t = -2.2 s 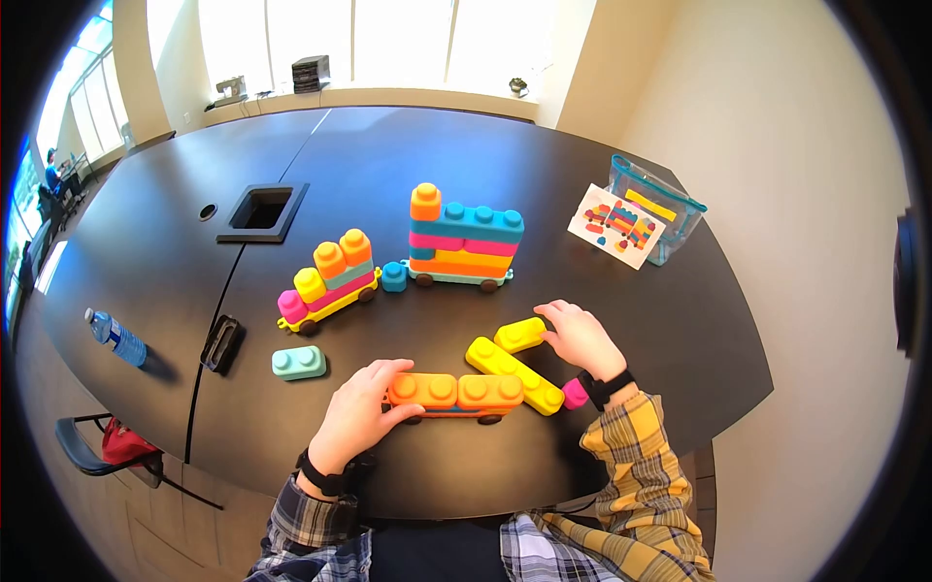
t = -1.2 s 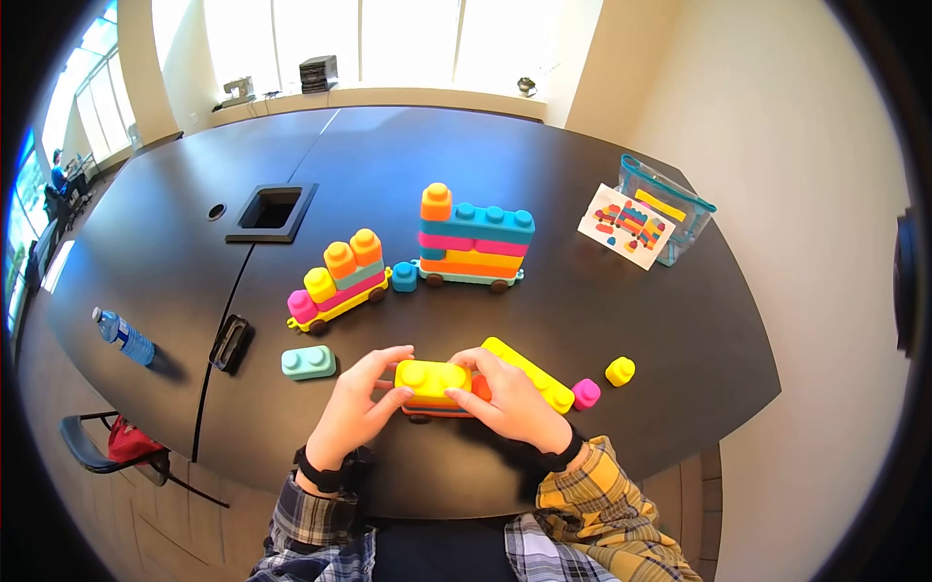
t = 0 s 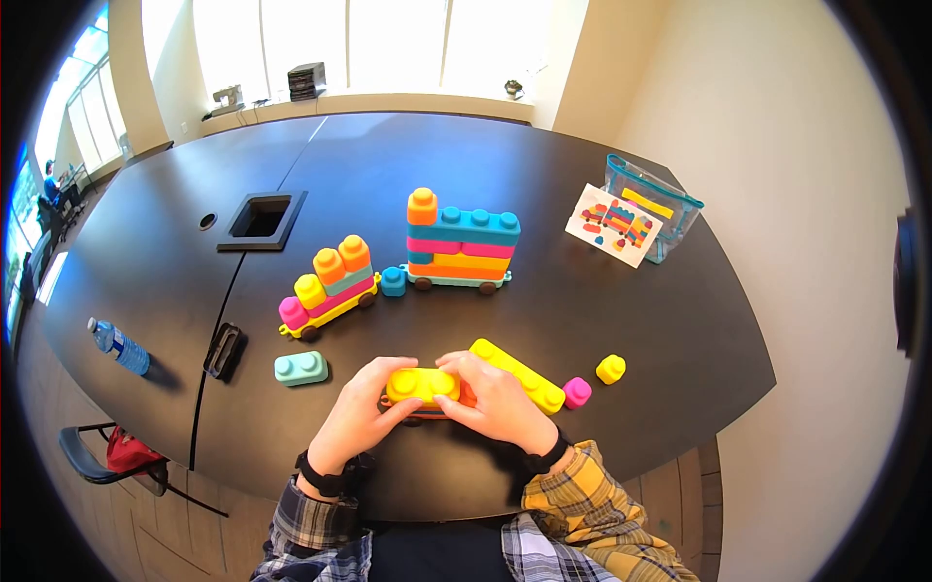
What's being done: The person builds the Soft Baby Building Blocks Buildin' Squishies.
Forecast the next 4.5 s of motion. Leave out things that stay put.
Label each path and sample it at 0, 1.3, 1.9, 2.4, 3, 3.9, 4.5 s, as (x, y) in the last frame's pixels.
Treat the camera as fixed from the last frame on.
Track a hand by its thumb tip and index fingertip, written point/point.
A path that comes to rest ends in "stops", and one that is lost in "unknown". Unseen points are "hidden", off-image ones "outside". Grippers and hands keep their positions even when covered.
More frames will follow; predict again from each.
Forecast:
yellow single-stud block: (610, 368) (486, 378) (474, 382) (474, 382) (475, 384) (474, 382) (474, 392)
teal single-stud block: (393, 281) (393, 281) (393, 281) (393, 281) (393, 281) (403, 287) (470, 340)
left hand: (416, 396)/(410, 357) (415, 399)/(407, 361) (416, 399)/(409, 362) (417, 399)/(409, 362) (416, 398)/(408, 361) (394, 279)/(397, 272) (465, 354)/(478, 322)
right hand: (439, 396)/(446, 364) (495, 394)/(489, 358) (476, 401)/(469, 363) (475, 401)/(469, 363) (477, 402)/(470, 363) (473, 403)/(467, 363) (473, 359)/(478, 306)

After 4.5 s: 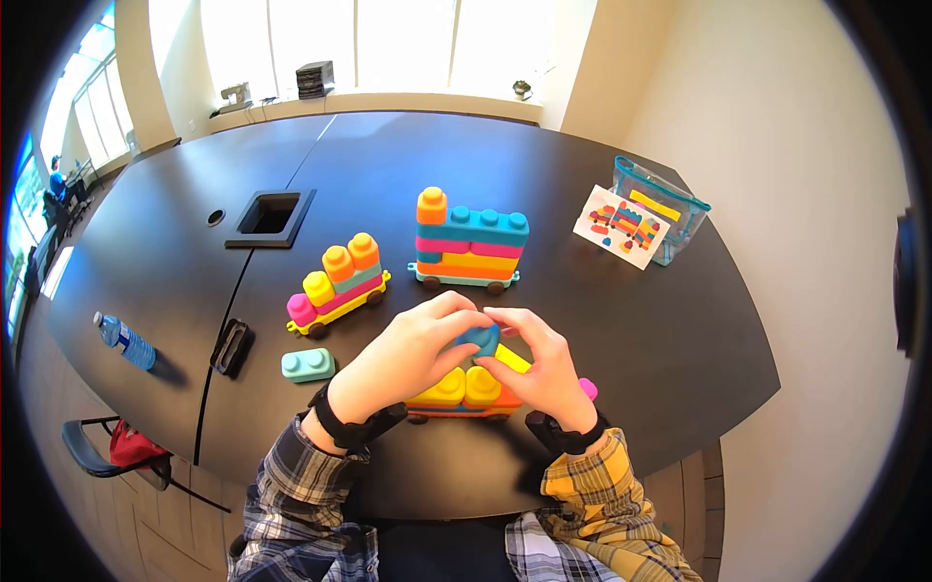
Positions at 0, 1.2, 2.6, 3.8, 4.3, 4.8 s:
teal single-stud block: (479, 339) (517, 383) hidden (508, 398) stops
long yellow four-stud block: (517, 364) (517, 364) (472, 369) (469, 372) stops
left hand: (473, 353)/(487, 321) (419, 397)/(419, 359) (411, 384)/(415, 336) (412, 385)/(407, 348) stops
right hand: (481, 357)/(488, 305) (525, 395)/(522, 363) (508, 392)/(505, 349) (512, 379)/(512, 350) (518, 379)/(524, 347) (518, 378)/(523, 349)

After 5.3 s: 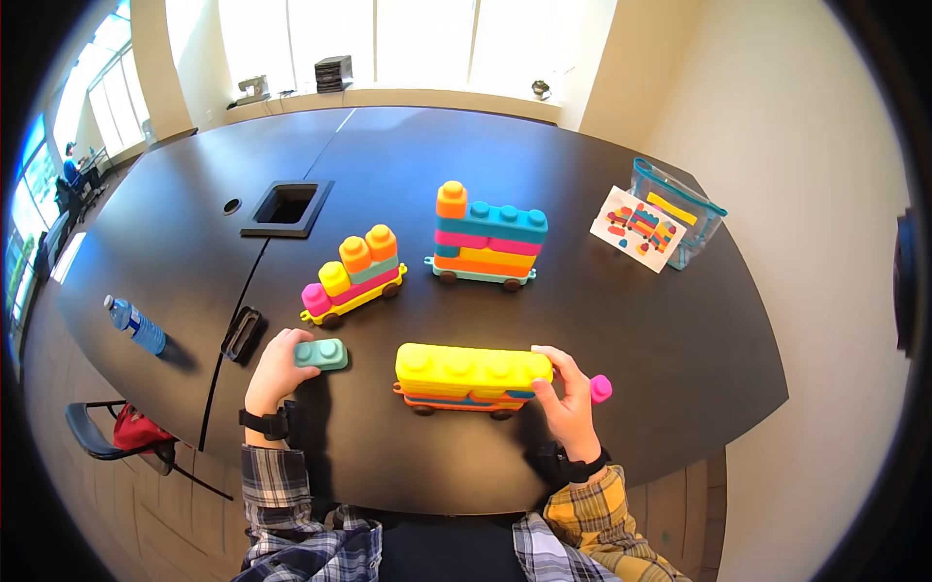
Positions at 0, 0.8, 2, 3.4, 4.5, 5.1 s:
orange toy wagon with blocks: (466, 402) (477, 402) (471, 401) (467, 400) (579, 327) (578, 313)
yellow two-stud block: (435, 390) (435, 390) (435, 390) (435, 390) (561, 307) (561, 289)
yellow single-stud block: (488, 393) (488, 393) (488, 393) (488, 393) (587, 330) (590, 313)
teal single-stud block: (520, 394) (520, 394) (520, 394) (520, 394) (609, 346) (609, 332)
long yellow four-stud block: (473, 367) (488, 377) (477, 377) (469, 378) (582, 302) (587, 289)
mint two-stud block: (320, 354) (486, 346) (476, 358) (476, 358) (597, 289) (603, 274)
pink single-stud block: (599, 388) (599, 388) (599, 388) (539, 360) (636, 323) (636, 306)
left hand: (316, 368)/(307, 334) (472, 361)/(466, 314) (447, 382)/(441, 327) (431, 383)/(425, 339) (539, 300)/(541, 263) (507, 279)/(506, 251)
right hand: (528, 374)/(534, 345) (527, 374)/(532, 345) (541, 372)/(556, 328) (529, 382)/(535, 339) (586, 357)/(602, 330) (586, 348)/(602, 329)

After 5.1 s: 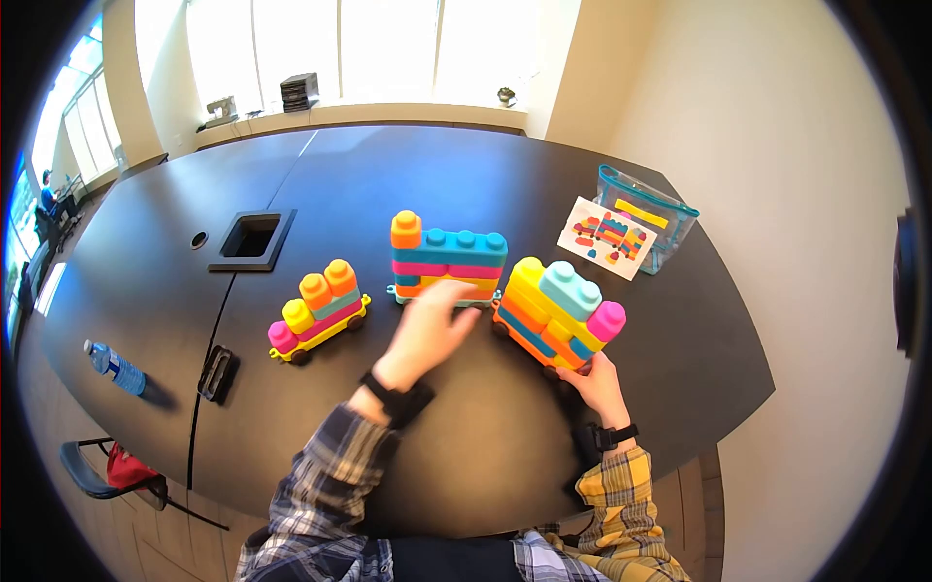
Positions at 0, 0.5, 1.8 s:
left hand: (468, 307)/(465, 279) (324, 311)/(309, 272) (245, 404)/(252, 415)
right hand: (557, 366)/(573, 345) (559, 365)/(575, 346) (626, 389)/(630, 386)

